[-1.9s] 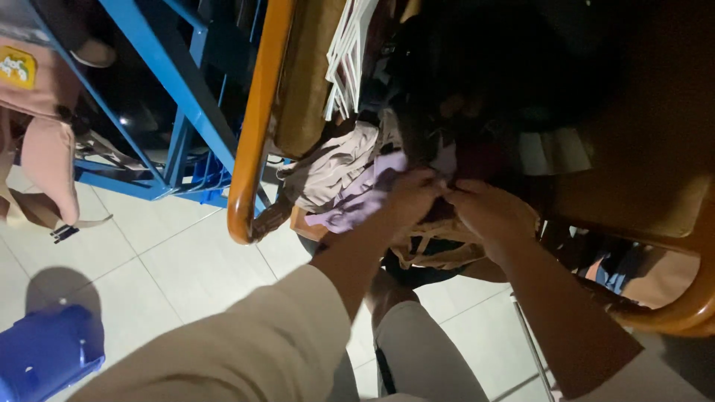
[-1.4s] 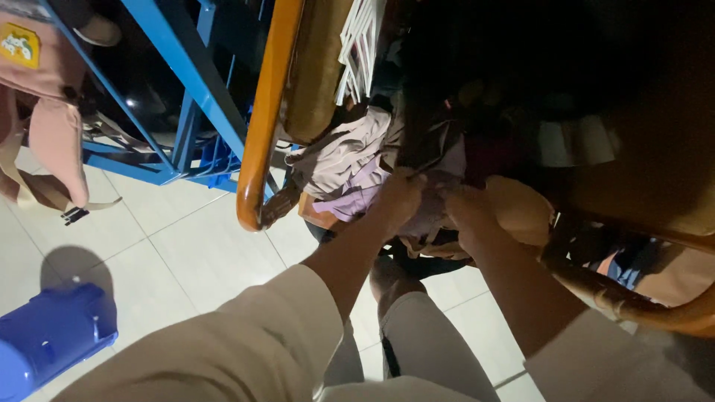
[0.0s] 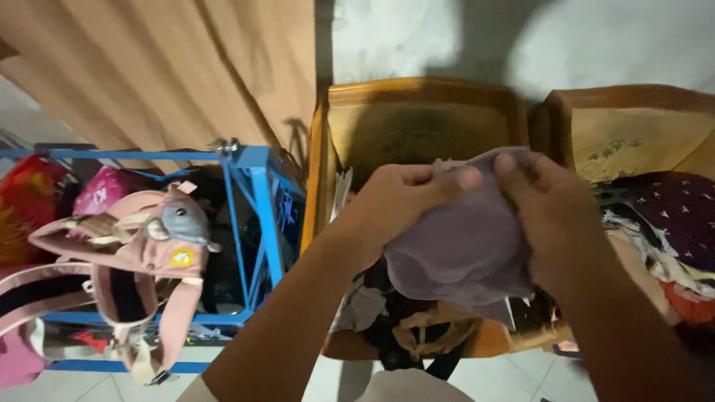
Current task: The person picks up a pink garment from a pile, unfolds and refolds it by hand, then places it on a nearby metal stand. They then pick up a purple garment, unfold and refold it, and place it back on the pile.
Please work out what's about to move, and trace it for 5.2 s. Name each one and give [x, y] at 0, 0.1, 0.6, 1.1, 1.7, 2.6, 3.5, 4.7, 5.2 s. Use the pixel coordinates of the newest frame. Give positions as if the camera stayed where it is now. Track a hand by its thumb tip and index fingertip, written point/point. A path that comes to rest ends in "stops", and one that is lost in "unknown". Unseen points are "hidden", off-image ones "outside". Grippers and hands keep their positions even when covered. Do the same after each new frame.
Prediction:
purple bra: [460, 237] [479, 247] [512, 252] [622, 280] [672, 293] [591, 320] [644, 347] [651, 330] [630, 315]
left hand: [471, 179]/[467, 189] [514, 209]/[495, 223] [531, 154]/[516, 187] [647, 204]/[609, 178] [603, 173]/[602, 207] [623, 206]/[619, 215] [669, 232]/[657, 233] [684, 224]/[660, 194] [544, 156]/[566, 172]
right hand: [499, 160]/[486, 165] [529, 148]/[509, 159] [580, 205]/[533, 194] outside/[650, 185] outside/[710, 219] [658, 263]/[621, 238] [661, 317]/[705, 310] outside outside

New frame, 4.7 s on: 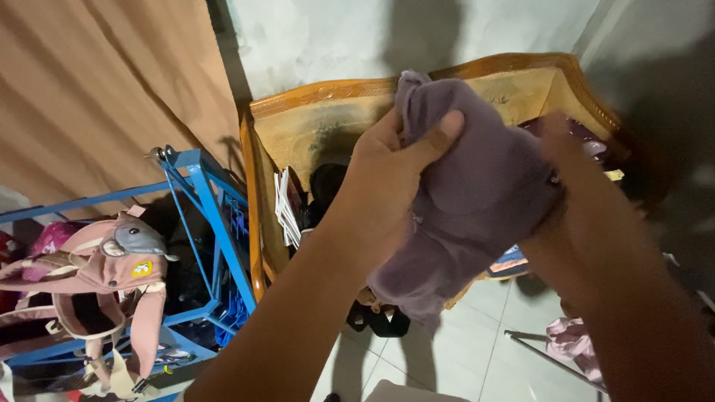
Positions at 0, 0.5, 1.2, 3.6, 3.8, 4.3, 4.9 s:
purple bra: [464, 201] [465, 201] [466, 219] [497, 205] [487, 200] [483, 146] [445, 175]
left hand: [451, 118]/[454, 106] [372, 102]/[404, 112] [461, 97]/[480, 89] [397, 140]/[400, 178] [441, 148]/[437, 156] [458, 195]/[406, 107] [428, 138]/[440, 111]
right hand: [548, 116]/[503, 113] [531, 183]/[591, 98] [524, 162]/[506, 133] [592, 120]/[570, 122] [549, 174]/[588, 98] [544, 177]/[528, 160] [487, 170]/[441, 170]

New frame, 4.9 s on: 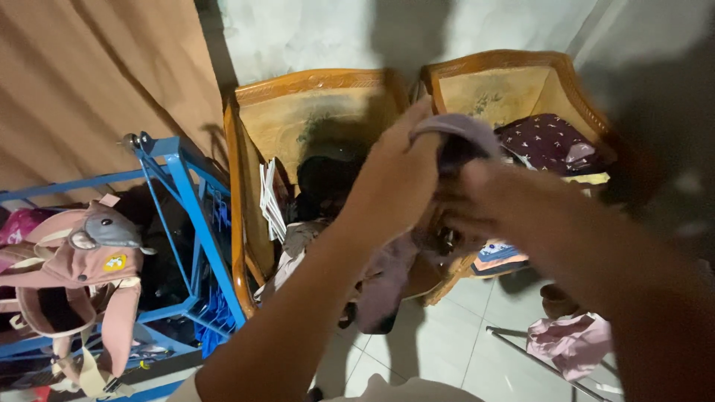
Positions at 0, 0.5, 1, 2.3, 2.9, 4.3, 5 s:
purple bra: [447, 168] [458, 205] [452, 208] [494, 180] [470, 224] [486, 216] [493, 215]
left hand: [431, 129]/[443, 101] [424, 90]/[451, 96] [449, 111]/[457, 119] [418, 103]/[442, 122] [524, 179]/[496, 206] [452, 155]/[456, 151] [410, 139]/[416, 149]
right hand: [491, 163]/[443, 162] [467, 170]/[472, 135] [491, 150]/[477, 129] [553, 109]/[510, 123] [507, 150]/[480, 160] [522, 142]/[507, 158] [551, 119]/[545, 161]

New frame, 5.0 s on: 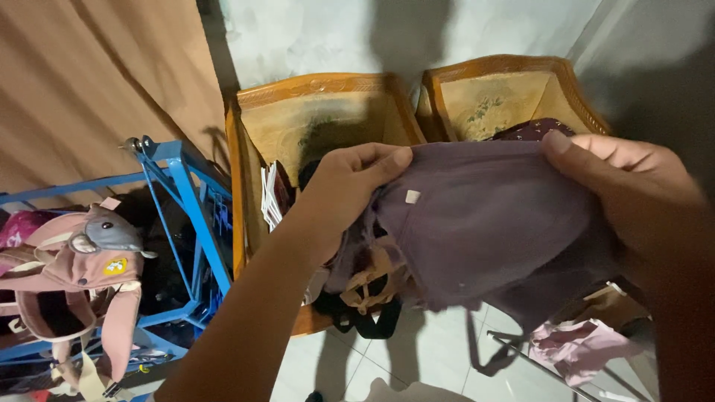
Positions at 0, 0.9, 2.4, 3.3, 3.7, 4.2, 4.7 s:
purple bra: [492, 229] [443, 246] [460, 269] [469, 253] [470, 222] [463, 225] [470, 233]
left hand: [410, 154]/[416, 163] [429, 178]/[424, 186] [490, 227]/[491, 231] [461, 167]/[494, 186] [435, 139]/[471, 147] [419, 146]/[444, 144] [450, 192]/[450, 191]
right hand: [547, 136]/[541, 177] [519, 238]/[509, 228] [527, 232]/[529, 222] [565, 165]/[554, 218] [546, 163]/[497, 178] [551, 152]/[525, 180] [533, 157]/[512, 189]

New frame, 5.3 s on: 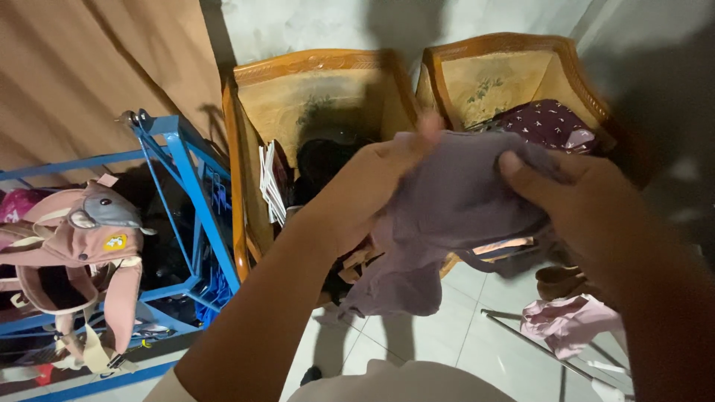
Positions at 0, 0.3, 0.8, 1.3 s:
purple bra: [458, 207] [458, 212] [459, 222] [463, 246]
left hand: [435, 129]/[451, 164] [463, 186]/[452, 173] [418, 114]/[458, 150] [489, 205]/[494, 195]
right hand: [499, 161]/[490, 188] [507, 154]/[497, 179] [487, 182]/[496, 205] [532, 138]/[462, 148]

